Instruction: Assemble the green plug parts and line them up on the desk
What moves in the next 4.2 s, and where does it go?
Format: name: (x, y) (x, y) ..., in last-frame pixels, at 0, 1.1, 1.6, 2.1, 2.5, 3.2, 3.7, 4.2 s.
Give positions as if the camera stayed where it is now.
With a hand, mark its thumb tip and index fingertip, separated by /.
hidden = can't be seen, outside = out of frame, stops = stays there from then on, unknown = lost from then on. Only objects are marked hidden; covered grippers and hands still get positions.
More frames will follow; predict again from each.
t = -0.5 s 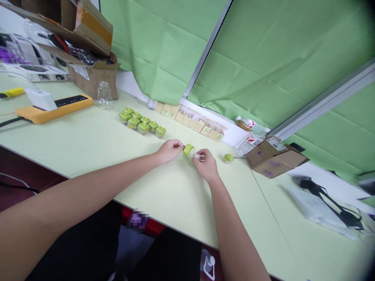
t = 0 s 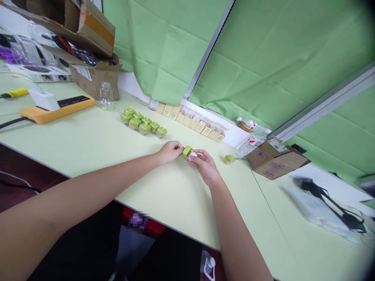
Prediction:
white plug insert: (193, 155) (191, 155) (190, 154) (190, 151) (194, 154) (192, 153) (189, 150) (188, 148)
left hand: (185, 149)/(184, 152) (185, 147)/(184, 150) (189, 144)/(188, 148) (187, 142)/(186, 145) stops
right hand: (191, 157)/(195, 153) (189, 155)/(195, 153) (189, 153)/(195, 153) (191, 153)/(194, 149) (194, 154)/(196, 149) (191, 153)/(196, 151) (188, 152)/(191, 148) (188, 150)/(190, 147)

